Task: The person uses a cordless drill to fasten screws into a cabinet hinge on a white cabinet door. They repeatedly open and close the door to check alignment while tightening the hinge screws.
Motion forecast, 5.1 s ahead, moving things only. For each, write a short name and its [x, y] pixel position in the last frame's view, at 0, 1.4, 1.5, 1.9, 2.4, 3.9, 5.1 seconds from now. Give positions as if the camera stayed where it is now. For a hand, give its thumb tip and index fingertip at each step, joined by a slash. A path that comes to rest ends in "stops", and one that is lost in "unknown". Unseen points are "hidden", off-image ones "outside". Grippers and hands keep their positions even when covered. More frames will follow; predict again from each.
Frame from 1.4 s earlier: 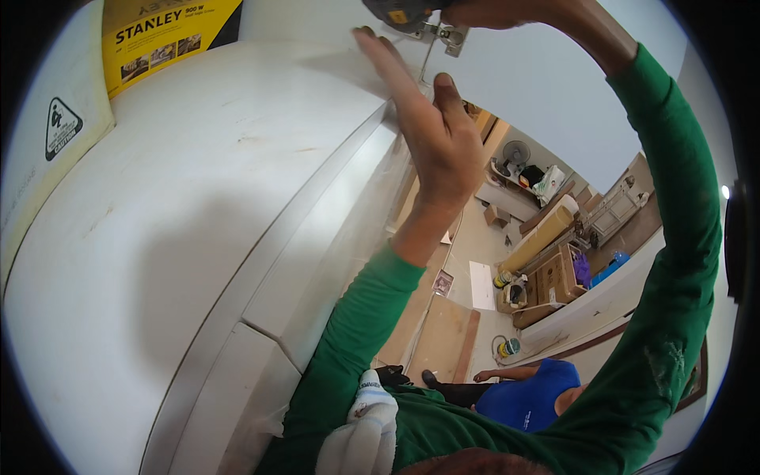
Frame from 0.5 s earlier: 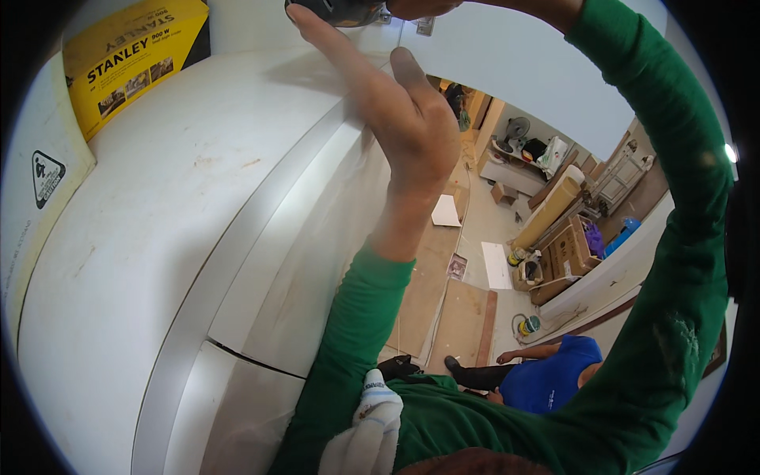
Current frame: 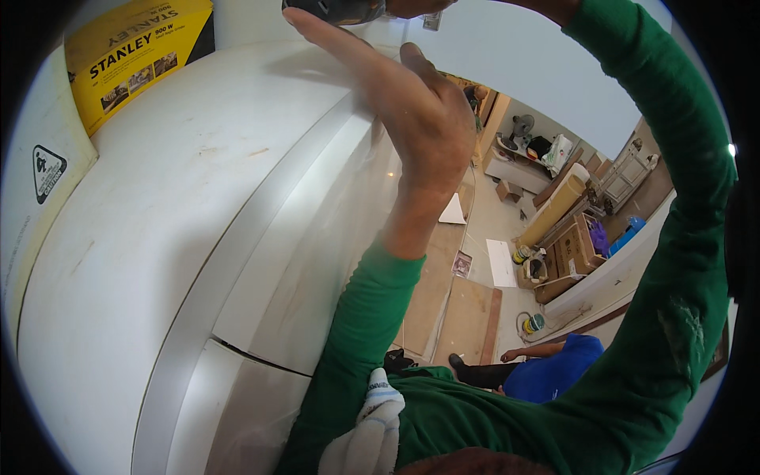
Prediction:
grey and yellow cordless drill: [336, 9] outside [396, 8] [616, 132] [598, 129] [538, 177] [460, 133]
left hand: [428, 43]/outside [417, 65]/[363, 17] [422, 58]/[393, 25] [370, 2]/outside [355, 7]/[339, 18] [470, 67]/[476, 67] [517, 217]/[449, 139]
right hand: outside outside outside [576, 128]/[581, 117] [567, 122]/[570, 116] [509, 186]/[512, 176] [445, 153]/[472, 107]

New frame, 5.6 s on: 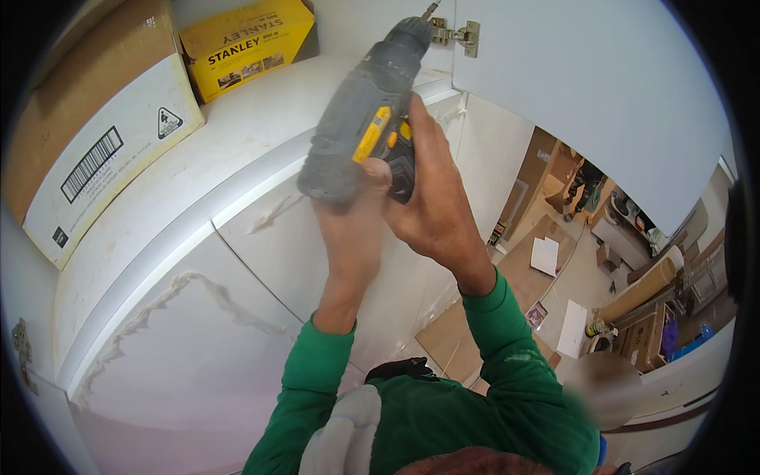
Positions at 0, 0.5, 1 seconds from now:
grey and yellow cordless drill: [366, 125] [307, 97] [289, 46]
left hand: [372, 152]/[357, 129] [318, 77]/[367, 82] [341, 39]/[336, 48]
right hand: [372, 186]/[411, 98] [400, 158]/[420, 82] [467, 90]/[480, 84]

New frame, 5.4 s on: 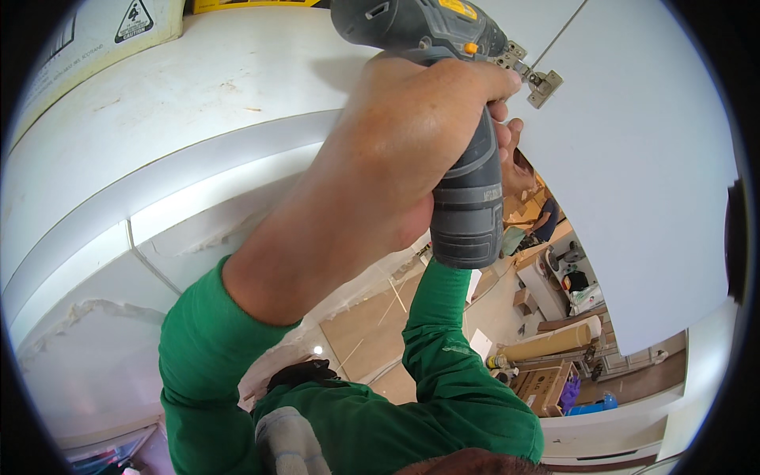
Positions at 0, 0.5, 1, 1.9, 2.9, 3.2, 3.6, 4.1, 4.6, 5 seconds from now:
grey and yellow cordless drill: [437, 42] [433, 32] [453, 34] [460, 34] [459, 51] [471, 55] [480, 48] [420, 9] [410, 3] outside
left hand: [526, 82]/[507, 97] [502, 72]/[489, 87] [517, 67]/[496, 71] [522, 69]/[505, 73] [506, 54]/[494, 59] [509, 40]/[498, 49] [515, 41]/[502, 46] outside outside outside/[513, 6]

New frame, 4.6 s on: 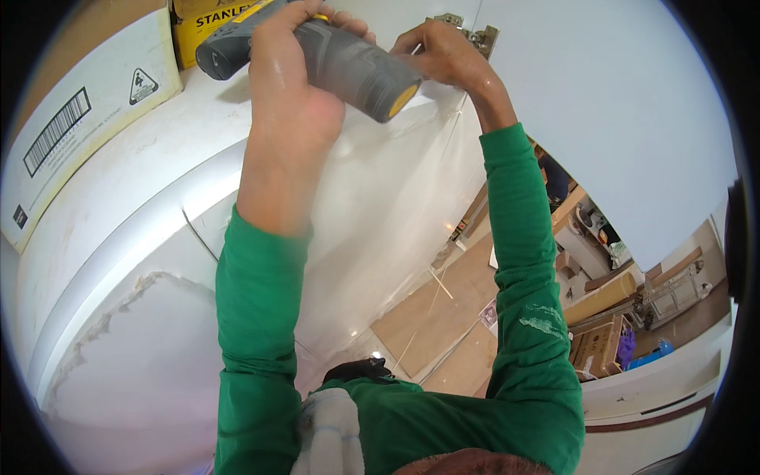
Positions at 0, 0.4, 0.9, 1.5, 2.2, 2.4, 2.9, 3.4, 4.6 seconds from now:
grey and yellow cordless drill: [303, 42] [311, 32] [346, 31] [344, 31] [346, 21] [364, 18] [366, 20] [376, 20] [376, 41]
left hand: [320, 4]/[323, 12] [344, 4]/[355, 12] [384, 25]/[394, 40] [391, 28]/[409, 41] [393, 15]/[399, 26] [408, 8]/[408, 18] [406, 14]/[406, 20] [415, 16]/[416, 24] [416, 45]/[416, 52]
right hand: [393, 63]/[395, 60] [434, 26]/[429, 28] [478, 1]/outside outside [470, 117]/[479, 121] [459, 96]/[473, 91] [472, 81]/[482, 78] [472, 81]/[480, 80] [472, 100]/[476, 98]

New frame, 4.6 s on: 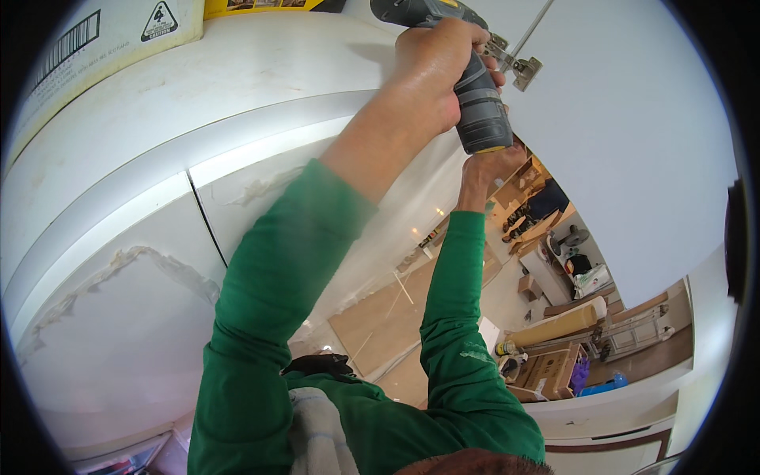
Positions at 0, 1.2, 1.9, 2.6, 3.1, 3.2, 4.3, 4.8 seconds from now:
grey and yellow cordless drill: [445, 21] [441, 21] [458, 28] stops
left hand: [488, 39]/[480, 46] [481, 39]/[474, 47] [499, 49]/[490, 56] [500, 59]/[494, 62] [499, 62]/[489, 62] [496, 62]/[487, 60] [496, 57]/[491, 55] [502, 60]/[495, 60]

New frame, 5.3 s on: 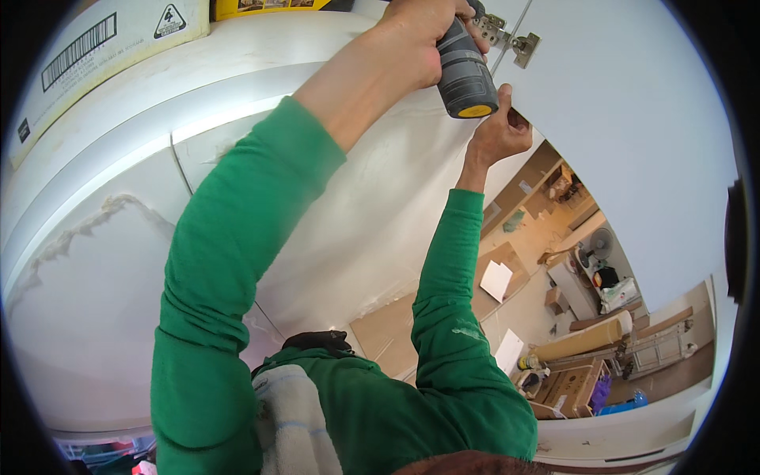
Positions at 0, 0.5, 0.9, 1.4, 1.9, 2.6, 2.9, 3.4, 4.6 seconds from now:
grey and yellow cordless drill: [449, 30] [451, 8] outside outside outside outside outside outside outside
left hand: [472, 16]/[468, 16] [475, 10]/[472, 12] [467, 5]/[465, 8] [456, 0]/[456, 4] outside/[462, 5] [463, 6]/[462, 8] [462, 3]/[461, 4] [463, 3]/[460, 7] outside
right hand: [506, 89]/[508, 90] [509, 83]/[511, 85] [506, 76]/[506, 79] [499, 72]/[501, 75] [504, 75]/[503, 78] [502, 74]/[505, 77] [504, 75]/[507, 76] [504, 72]/[507, 75] outside

